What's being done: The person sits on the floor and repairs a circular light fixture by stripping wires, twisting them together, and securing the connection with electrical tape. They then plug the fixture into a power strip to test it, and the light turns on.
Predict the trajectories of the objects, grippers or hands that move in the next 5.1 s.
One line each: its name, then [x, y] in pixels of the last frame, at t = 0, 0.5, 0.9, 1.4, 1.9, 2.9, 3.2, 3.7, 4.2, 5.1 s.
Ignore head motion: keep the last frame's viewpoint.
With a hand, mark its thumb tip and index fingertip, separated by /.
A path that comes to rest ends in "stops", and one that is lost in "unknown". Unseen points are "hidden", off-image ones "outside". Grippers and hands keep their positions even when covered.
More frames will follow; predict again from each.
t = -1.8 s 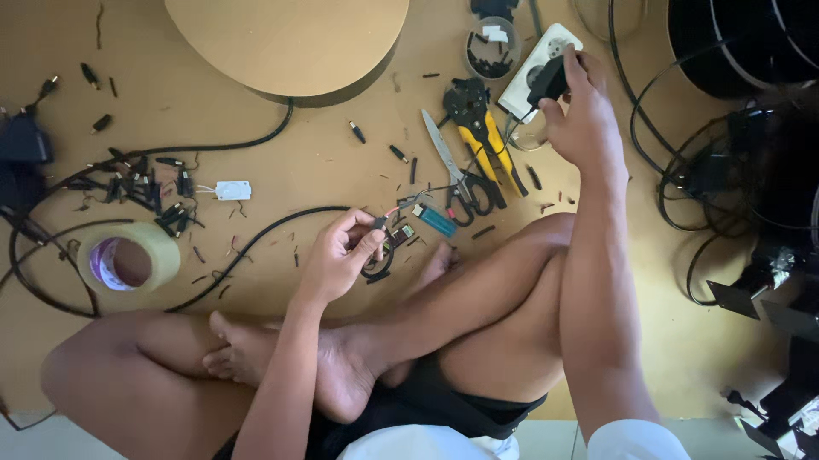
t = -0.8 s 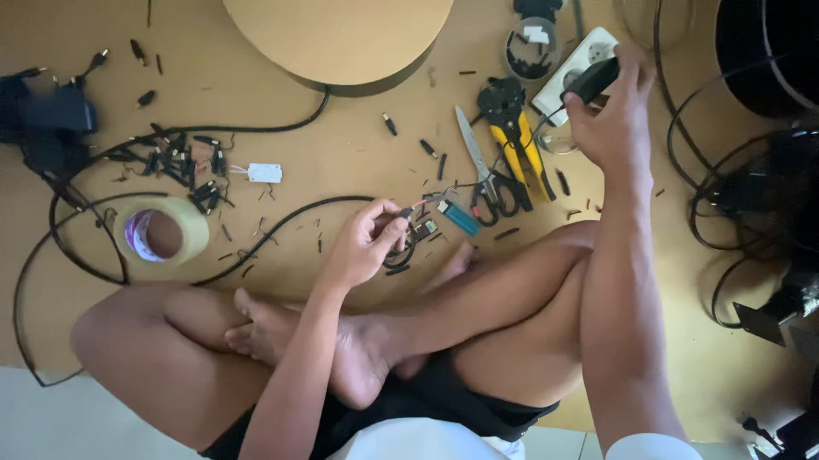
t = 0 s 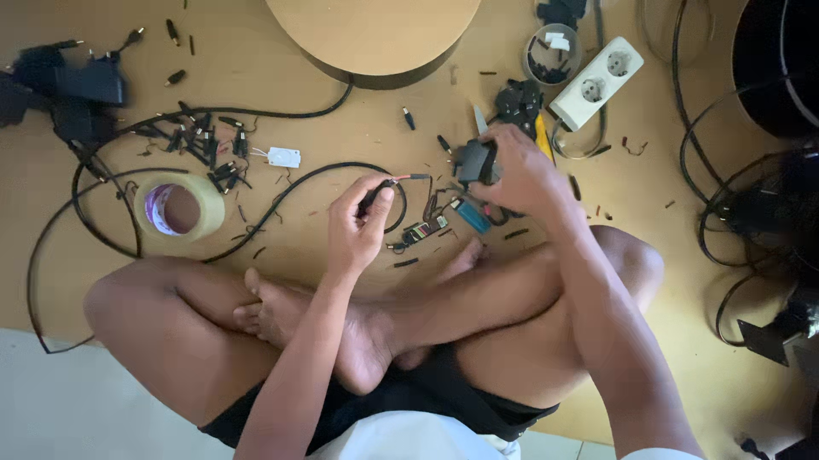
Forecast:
blue lighter: [471, 215] [471, 215] [467, 211] [463, 207] [462, 209] [450, 194] [441, 196] [448, 194] [430, 213] [435, 208]
black cable with spliced end: [384, 187] [395, 196] [412, 205] [378, 187] [372, 187] [406, 204] [400, 199] [406, 198] [393, 193] [401, 201]
left hand: [388, 190]/[395, 184] [395, 203]/[395, 200] [408, 208]/[415, 207] [372, 190]/[376, 192] [370, 191]/[378, 188] [411, 210]/[409, 207] [396, 204]/[398, 202] [407, 204]/[405, 201] [396, 193]/[390, 192] [404, 203]/[400, 204]
right hand: [472, 190]/[485, 143] [453, 185]/[446, 148] [444, 194]/[434, 184] [473, 216]/[476, 208] [464, 218]/[472, 197] [418, 197]/[420, 192] [407, 193]/[410, 190] [418, 191]/[419, 187] [423, 195]/[418, 201] [440, 183]/[426, 217]

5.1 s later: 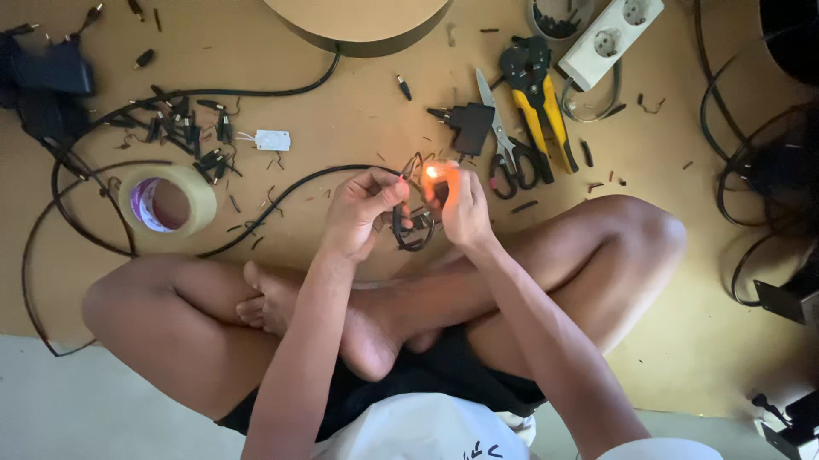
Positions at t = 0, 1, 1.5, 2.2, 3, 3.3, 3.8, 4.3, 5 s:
blue lighter: [439, 189] [423, 190] [429, 187] [427, 188] [421, 191] [426, 188] [429, 186] [418, 191] [420, 192]

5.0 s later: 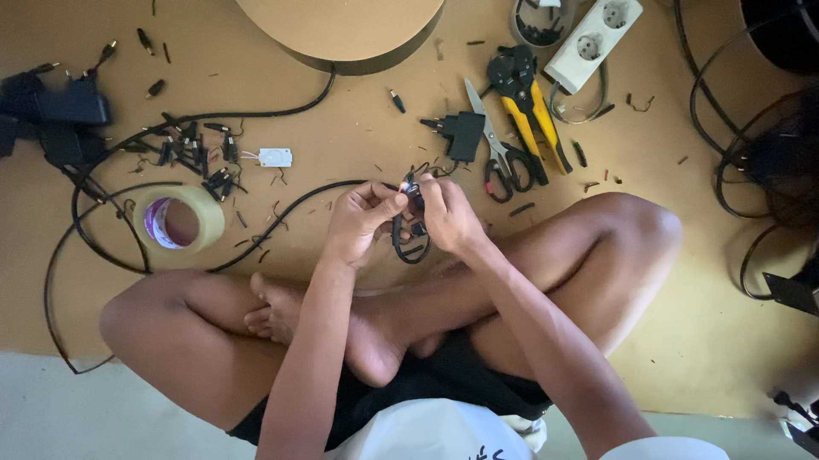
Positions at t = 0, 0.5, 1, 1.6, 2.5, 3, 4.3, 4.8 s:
blue lighter: [415, 198] [443, 176] [458, 167] [464, 172] [480, 163] [484, 164] [473, 171] [469, 178]
black cable with spliced end: [401, 192] [403, 191] [396, 190] [389, 184] [388, 179] [388, 181] stops
left hand: [407, 195]/[402, 200] [409, 198]/[402, 200] [398, 191]/[395, 194] [393, 195]/[388, 192] [383, 187]/[383, 179] [389, 189]/[384, 175] [389, 188]/[389, 181] [390, 191]/[391, 184]
right hand: [425, 172]/[414, 210] [404, 186]/[411, 183] [427, 166]/[433, 164] [441, 168]/[437, 161] [448, 149]/[443, 146] [451, 152]/[446, 150] [443, 163]/[435, 163] [436, 177]/[426, 168]

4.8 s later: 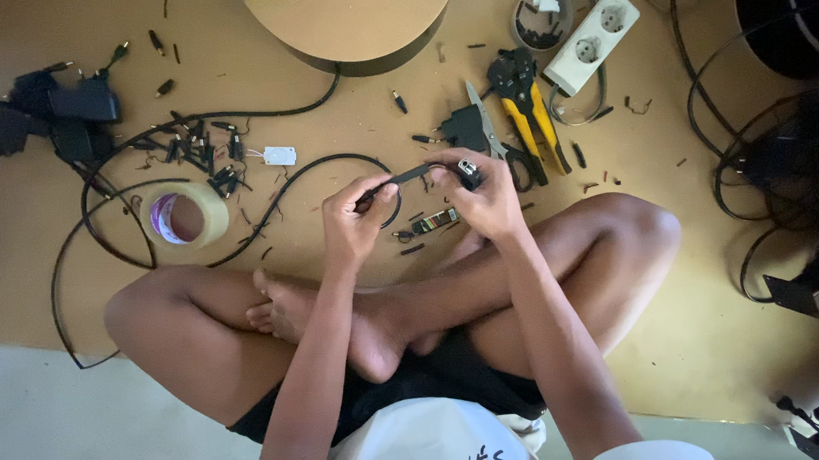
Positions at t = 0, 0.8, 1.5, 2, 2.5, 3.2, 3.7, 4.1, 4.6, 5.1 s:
blue lighter: [468, 174] [465, 174] [463, 173] [464, 175] [505, 147] [437, 196] [424, 193] stops
black cable with spliced end: [392, 181] [392, 186] [393, 189] [398, 190] [392, 177] [399, 180] [410, 184] stops
left hand: [391, 187]/[392, 180] [392, 193]/[394, 179] [392, 195]/[394, 195] [397, 194]/[395, 196] [385, 192]/[394, 194] [408, 191]/[402, 184] [417, 200]/[406, 200] [419, 203]/[411, 206] [411, 202]/[407, 200] [418, 210]/[406, 206]
right hand: [436, 172]/[427, 163] [432, 171]/[430, 168] [429, 171]/[426, 168] [429, 176]/[426, 172] [490, 133]/[479, 131] [434, 166]/[429, 206] [433, 169]/[428, 205] [433, 167]/[424, 203] [436, 168]/[431, 206] [429, 170]/[427, 208]

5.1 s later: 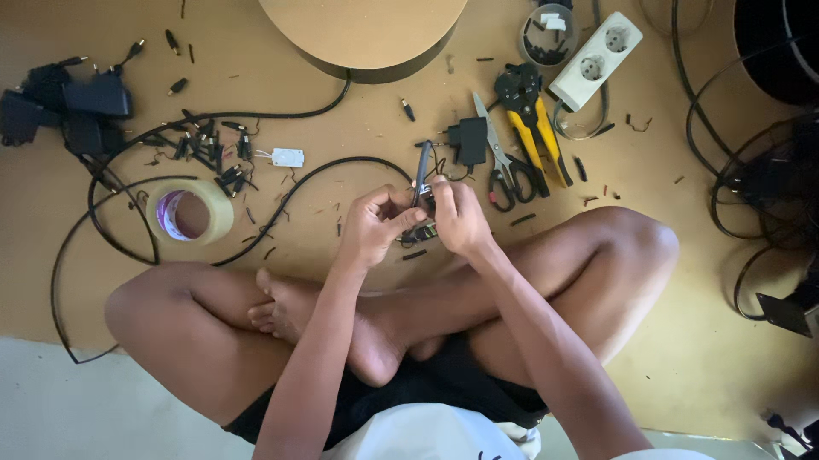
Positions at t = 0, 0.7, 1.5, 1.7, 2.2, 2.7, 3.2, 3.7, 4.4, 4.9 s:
blue lighter: [429, 199] [431, 196] [431, 198] [436, 195] [433, 196] [439, 193] [435, 196] [440, 194] stops
left hand: [424, 214]/[413, 210] [419, 200]/[417, 216] [412, 194]/[416, 216] [413, 194]/[417, 218] [416, 194]/[418, 217] [414, 196]/[416, 219] [422, 207]/[415, 210] [416, 206]/[408, 207] [424, 214]/[410, 217] [426, 214]/[412, 217]
right hand: [436, 176]/[432, 213] [435, 173]/[424, 210] [434, 172]/[424, 205] [440, 170]/[427, 204] [441, 173]/[427, 206] [443, 170]/[429, 204] [443, 174]/[428, 207] [448, 173]/[434, 207] [461, 167]/[447, 200] [453, 165]/[437, 200]

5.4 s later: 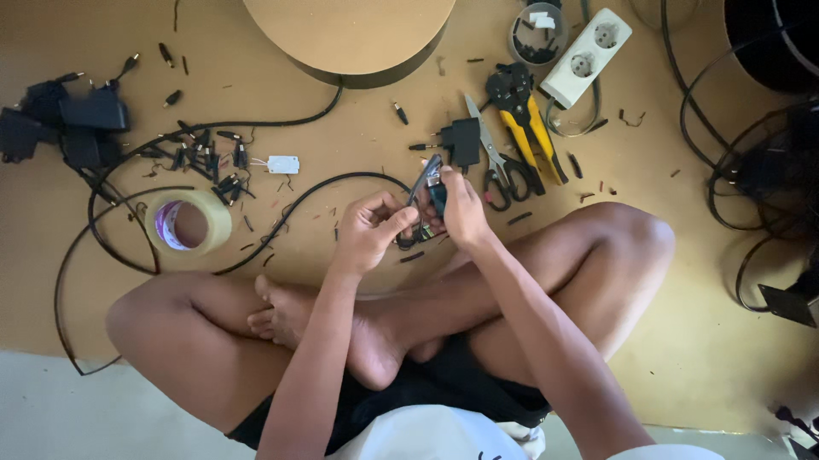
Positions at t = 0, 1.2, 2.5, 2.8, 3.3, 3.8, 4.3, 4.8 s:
blue lighter: [436, 193] [444, 191] [441, 191] [437, 191] [427, 200] [437, 196] [436, 196] [477, 168]
black cable with spliced end: [412, 197] [402, 191] [407, 194] [399, 192] [402, 193] [407, 196] [411, 198] [389, 183]
left hand: [418, 211]/[408, 223] [398, 198]/[404, 217] [410, 206]/[406, 219] [396, 198]/[402, 220] [398, 199]/[401, 211] [406, 207]/[400, 214] [415, 213]/[406, 218] [379, 190]/[390, 206]
right hand: [444, 169]/[429, 198] [446, 164]/[428, 198] [450, 163]/[430, 196] [447, 164]/[425, 195] [434, 174]/[414, 209] [446, 167]/[423, 197] [447, 168]/[426, 201] [454, 166]/[446, 146]

